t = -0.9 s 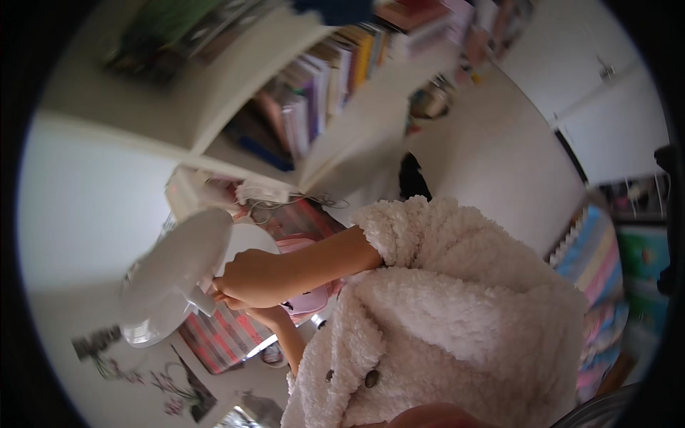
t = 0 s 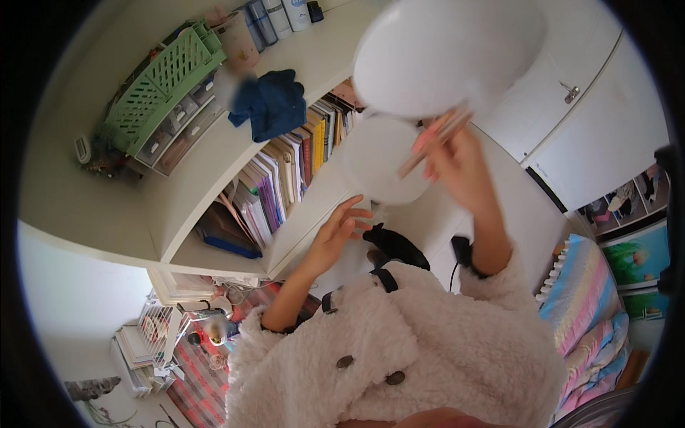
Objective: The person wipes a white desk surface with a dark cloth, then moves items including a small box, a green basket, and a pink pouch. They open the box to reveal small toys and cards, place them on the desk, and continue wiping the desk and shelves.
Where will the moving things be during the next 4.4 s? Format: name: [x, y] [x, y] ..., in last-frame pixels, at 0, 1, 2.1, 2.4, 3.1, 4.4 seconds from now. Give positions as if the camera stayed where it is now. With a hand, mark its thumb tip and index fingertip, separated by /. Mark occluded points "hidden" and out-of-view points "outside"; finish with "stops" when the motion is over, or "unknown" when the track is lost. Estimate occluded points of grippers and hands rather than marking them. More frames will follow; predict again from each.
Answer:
white round mirror on a stand: [439, 107] [418, 64] [368, 0] outside outside hidden
left hand: [354, 218]/[362, 200] [310, 133]/[307, 95] [375, 67]/[368, 39] [377, 67]/[368, 39] [386, 65]/[373, 40] [276, 390]/[266, 393]
right hand: [428, 133]/[427, 138] [417, 16]/[417, 21] outside outside outside [258, 360]/[244, 358]

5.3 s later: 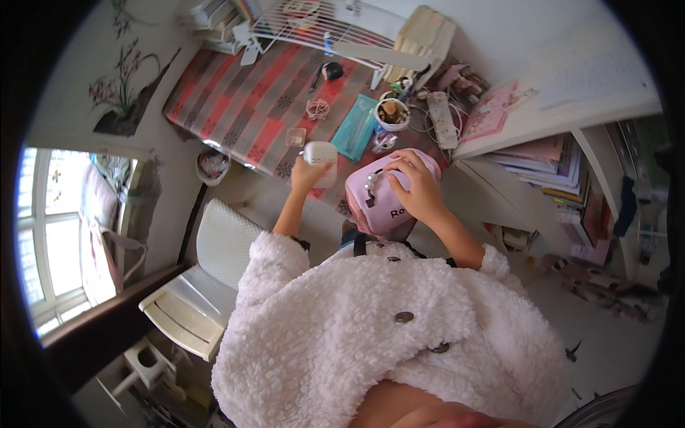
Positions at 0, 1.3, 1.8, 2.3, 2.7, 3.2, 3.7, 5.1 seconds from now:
small white rounded box: [320, 156] [614, 174] [593, 102] [592, 92] [596, 109] stops
small clear square makeup compact: [295, 137] [295, 137] [295, 137] [295, 137] [295, 137] [295, 137] [293, 143] [514, 206]
left hand: [332, 163]/[309, 156] [613, 150]/[595, 137] [572, 111]/[575, 77] [567, 103]/[585, 85] [544, 213]/[557, 211] [350, 206]/[343, 198] [308, 159]/[291, 150] [495, 212]/[508, 174]
right hand: [392, 177]/[390, 170] [622, 193]/[614, 168] [596, 106]/[583, 103] [582, 102]/[583, 113] [598, 191]/[595, 191] [451, 186]/[452, 184] [381, 176]/[380, 171] [490, 191]/[491, 179]

